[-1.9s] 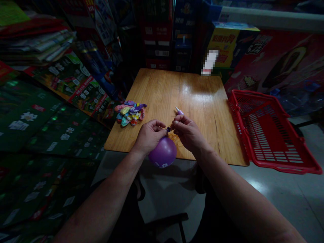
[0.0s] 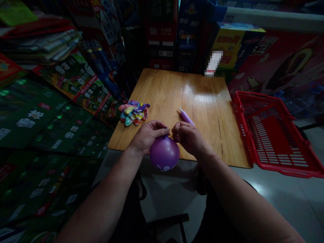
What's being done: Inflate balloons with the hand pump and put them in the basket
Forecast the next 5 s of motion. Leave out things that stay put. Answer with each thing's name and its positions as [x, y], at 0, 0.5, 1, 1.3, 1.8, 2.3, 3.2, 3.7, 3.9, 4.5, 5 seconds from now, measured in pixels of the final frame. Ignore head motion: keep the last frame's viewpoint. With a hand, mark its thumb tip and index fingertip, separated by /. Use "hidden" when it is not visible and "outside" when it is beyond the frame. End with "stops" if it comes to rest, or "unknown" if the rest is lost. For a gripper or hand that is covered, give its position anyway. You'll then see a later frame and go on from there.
purple balloon with white flowers: [165, 153] [163, 151] [164, 153] [164, 156] [161, 158] [160, 158] [164, 136] [172, 128] [185, 122] [236, 121] [249, 136]
left hand: [170, 130]/[166, 128] [171, 132]/[168, 129] [171, 132]/[170, 130] [172, 134]/[172, 132] [173, 138]/[169, 137] [170, 137]/[169, 137] [166, 121]/[169, 121] [195, 134]/[187, 120] [223, 131]/[212, 118] [319, 137]/[291, 125] [319, 145]/[291, 130]
right hand: [177, 132]/[178, 132] [169, 132]/[171, 135] [169, 133]/[173, 136] [174, 133]/[177, 133] [170, 133]/[173, 135] [168, 133]/[170, 135] [187, 120]/[189, 126] [215, 118]/[211, 122] [239, 112]/[229, 119] [313, 126]/[292, 131] outside/[309, 142]

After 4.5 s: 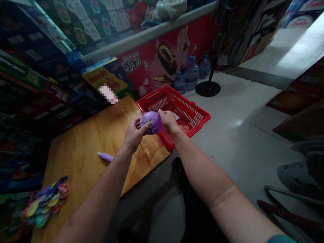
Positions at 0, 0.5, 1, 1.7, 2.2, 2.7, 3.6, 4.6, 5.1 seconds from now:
purple balloon with white flowers: [151, 123] [172, 121] [178, 121] stops
pink patterned balloon: hidden hidden hidden hidden hidden hidden [43, 197] [63, 190] [62, 194]
left hand: [150, 123]/[145, 120] [172, 116]/[163, 113] [163, 128]/[159, 123] [101, 182]/[105, 177] unknown
right hand: [158, 109]/[157, 117] [180, 105]/[178, 111] [162, 113]/[163, 118] [132, 129]/[139, 125] [106, 145]/[110, 140] [87, 160]/[92, 156] [73, 172]/[77, 167] [70, 182]/[75, 183] [69, 186]/[72, 185]

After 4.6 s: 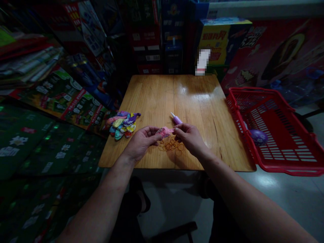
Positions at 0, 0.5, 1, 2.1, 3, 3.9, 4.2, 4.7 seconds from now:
pink patterned balloon: [166, 132] [163, 134] [163, 134] [161, 136] [158, 131] [143, 125] [135, 123] [138, 124]
purple hand pump: [178, 121] [178, 121] [178, 121] [178, 121] [178, 121] [181, 121] [173, 128] [169, 133]
left hand: [162, 135]/[161, 131] [158, 132]/[158, 132] [159, 132]/[159, 131] [153, 133]/[151, 135] [162, 132]/[164, 141] [146, 125]/[144, 123] [140, 122]/[137, 122] [145, 124]/[142, 123]
right hand: [174, 129]/[173, 132] [171, 132]/[171, 132] [171, 133]/[172, 132] [174, 133]/[175, 137] [161, 131]/[164, 137] [183, 126]/[184, 126] [176, 134]/[177, 133] [173, 138]/[173, 137]

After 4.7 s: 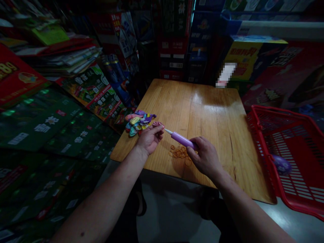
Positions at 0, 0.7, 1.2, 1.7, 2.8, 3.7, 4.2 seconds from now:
left hand: [164, 127]/[160, 125] [167, 129]/[163, 127] [166, 129]/[163, 127] [166, 128]/[164, 127] [167, 129]/[166, 128] [168, 131]/[165, 131] [168, 131]/[166, 131]
right hand: [189, 146]/[189, 145] [186, 147]/[186, 146] [184, 144]/[183, 147] [185, 144]/[184, 145] [182, 148]/[184, 145] stops

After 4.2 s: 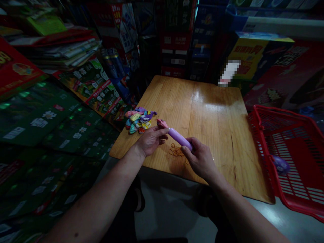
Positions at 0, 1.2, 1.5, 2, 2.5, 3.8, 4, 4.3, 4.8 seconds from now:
pink patterned balloon: [162, 124] [162, 122] [163, 123] [162, 123] [152, 118] [147, 120] [141, 118] stops
purple hand pump: [180, 139] [179, 139] [180, 138] [179, 136] [171, 127] [177, 130] [172, 126] stops
left hand: [170, 129]/[167, 129] [169, 127]/[167, 126] [169, 127]/[172, 126] [167, 126]/[170, 124] [157, 118]/[160, 117] [162, 125]/[166, 121] [156, 120]/[161, 117] [155, 121]/[159, 117] [158, 122]/[162, 119]
right hand: [183, 147]/[183, 145] [182, 148]/[182, 144] [182, 147]/[182, 143] [183, 145]/[182, 142] [202, 133]/[197, 136] [203, 137]/[199, 135] [207, 134]/[204, 131] [210, 133]/[207, 132] [206, 135]/[206, 132]

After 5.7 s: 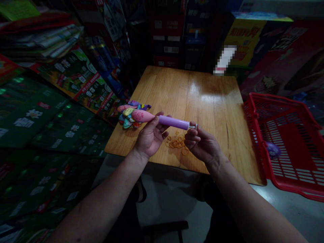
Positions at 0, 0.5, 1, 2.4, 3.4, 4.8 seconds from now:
pink patterned balloon: [142, 116] [130, 112] [134, 112] [137, 114] [125, 109] [134, 111]
purple hand pump: [174, 122] [164, 118] [168, 120] [171, 123] [162, 117] [170, 123]
left hand: [158, 117]/[163, 113] [148, 112]/[152, 109] [151, 115]/[156, 112] [155, 119]/[159, 112] [145, 112]/[150, 108] [152, 118]/[158, 113]
right hand: [194, 126]/[193, 125] [202, 124]/[202, 121] [199, 125]/[198, 122] [191, 130]/[192, 127] [200, 124]/[202, 124] [191, 129]/[190, 127]

